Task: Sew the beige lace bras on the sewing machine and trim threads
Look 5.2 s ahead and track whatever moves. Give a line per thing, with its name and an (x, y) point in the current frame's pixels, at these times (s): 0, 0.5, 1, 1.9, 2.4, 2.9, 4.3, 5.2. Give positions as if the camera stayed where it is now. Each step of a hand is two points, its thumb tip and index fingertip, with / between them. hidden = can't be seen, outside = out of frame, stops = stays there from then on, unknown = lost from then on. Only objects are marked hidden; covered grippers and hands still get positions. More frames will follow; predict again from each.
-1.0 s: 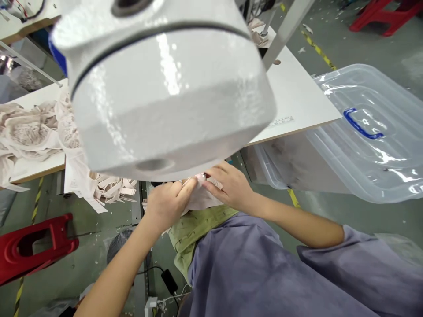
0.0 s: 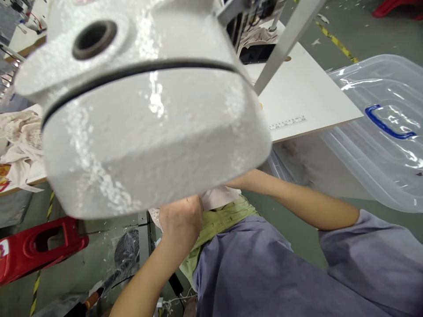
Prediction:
beige lace bra: (211, 197) (215, 195) (208, 195) (195, 226) (197, 218) (203, 205) (198, 221) (202, 214)
red and yellow scissors: (248, 111) (248, 111) (248, 111) (248, 111) (248, 111) (248, 111) (229, 222) (239, 199)
left hand: (189, 196)/(192, 180) (189, 196)/(193, 181) (186, 196)/(184, 184) (170, 219)/(170, 218) (184, 211)/(189, 214) (196, 202)/(198, 212) (187, 207)/(192, 216) (180, 209)/(181, 204)
right hand: (204, 170)/(189, 166) (207, 171)/(191, 162) (208, 174)/(195, 159) (176, 208)/(176, 208) (196, 216)/(193, 208) (204, 206)/(199, 204) (231, 222)/(222, 208) (240, 200)/(234, 189)

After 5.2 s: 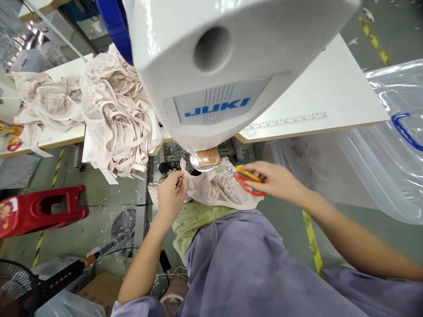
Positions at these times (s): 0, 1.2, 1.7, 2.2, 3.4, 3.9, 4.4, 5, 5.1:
beige lace bra: (206, 188) (226, 181) (221, 166) (220, 165) (207, 170) (208, 169) (221, 186) (228, 190) (232, 185)
red and yellow scissors: (245, 178) (268, 103) stops
left hand: (186, 180)/(187, 176) (212, 169)/(213, 174) (204, 162)/(204, 156) (205, 161)/(203, 159) (199, 164)/(202, 161) (197, 164)/(201, 161) (216, 194)/(216, 190) (268, 258)/(272, 270) (249, 251)/(251, 259)
right hand: (245, 180)/(240, 170) (221, 149)/(223, 147) (210, 129)/(210, 128) (209, 127)/(211, 128) (206, 139)/(215, 141) (207, 136)/(206, 136) (228, 210)/(228, 210) (243, 177)/(227, 171) (254, 178)/(245, 179)

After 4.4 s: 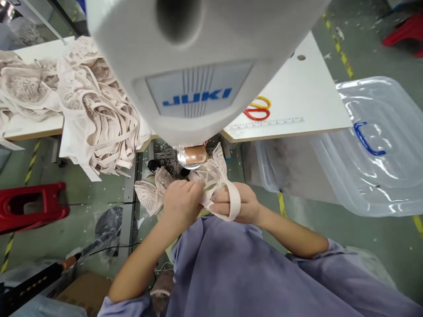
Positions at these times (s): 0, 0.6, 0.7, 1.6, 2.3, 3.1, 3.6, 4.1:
beige lace bra: (206, 185) (213, 189) (218, 184) (216, 198) (193, 208) (207, 201) (194, 191) (210, 184)
left hand: (202, 192)/(202, 188) (246, 254)/(250, 265) (229, 248)/(231, 255) (225, 186)/(216, 198) (212, 201)/(205, 214) (204, 186)/(202, 191) (207, 190)/(199, 196) (198, 177)/(206, 167)
right hand: (212, 208)/(212, 209) (229, 176)/(214, 170) (238, 177)/(230, 178) (220, 83)/(215, 87) (216, 197)/(216, 196) (217, 186)/(213, 189) (208, 191)/(204, 194) (212, 153)/(203, 159)

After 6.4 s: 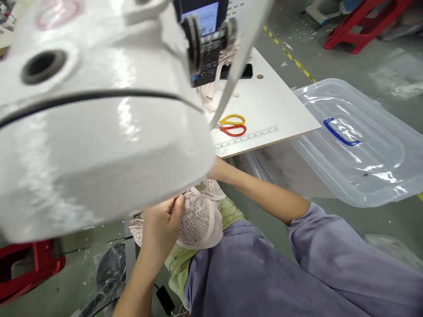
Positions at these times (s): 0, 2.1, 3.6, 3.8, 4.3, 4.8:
beige lace bra: (195, 218) (197, 200) (187, 197) (189, 198) (195, 193) (216, 214)
left hand: (180, 198)/(185, 190) (197, 202)/(187, 185) (190, 197)/(163, 185) (191, 197)/(165, 185) (194, 198)/(166, 183) (189, 218)/(187, 211)

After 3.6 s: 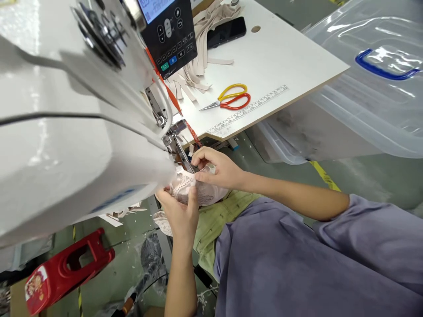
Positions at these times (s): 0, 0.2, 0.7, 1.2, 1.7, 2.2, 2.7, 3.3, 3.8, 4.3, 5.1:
beige lace bra: (188, 188) (190, 188) (194, 183) (219, 199) (223, 209) (216, 209) (197, 212) (193, 214) (195, 212) (187, 211) (188, 209)
left hand: (192, 187)/(165, 180) (192, 187)/(166, 180) (195, 187)/(166, 178) (192, 207)/(191, 200) (195, 204)/(208, 201) (188, 207)/(199, 205) (59, 242)/(61, 244) (192, 209)/(198, 214) (203, 211)/(199, 211) (193, 200)/(195, 193) (199, 208)/(201, 207)
right hand: (194, 177)/(196, 166) (195, 177)/(196, 167) (193, 177)/(195, 165) (214, 188)/(210, 188) (221, 205)/(218, 205) (217, 204)/(213, 204) (237, 190)/(239, 192) (202, 202)/(200, 201) (206, 186)/(210, 186) (199, 198)/(203, 198) (218, 187)/(216, 188)

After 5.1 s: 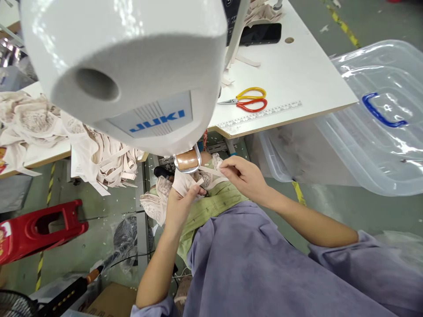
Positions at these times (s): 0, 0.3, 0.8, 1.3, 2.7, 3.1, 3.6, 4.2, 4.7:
beige lace bra: (187, 185) (186, 185) (187, 188) (189, 185) (197, 176) (192, 174) (184, 187) (179, 169) (182, 167)
left hand: (199, 185)/(200, 186) (201, 181)/(200, 181) (207, 191)/(205, 187) (207, 186)/(205, 180) (212, 182)/(206, 179) (210, 175)/(203, 175) (142, 218)/(154, 173) (188, 184)/(190, 163) (191, 178)/(192, 155)
right hand: (221, 171)/(218, 172) (209, 184)/(202, 185) (212, 188)/(212, 191) (209, 185)/(211, 188) (214, 184)/(211, 184) (211, 178)/(212, 182) (200, 179)/(194, 180) (194, 158)/(193, 158) (197, 150)/(194, 154)

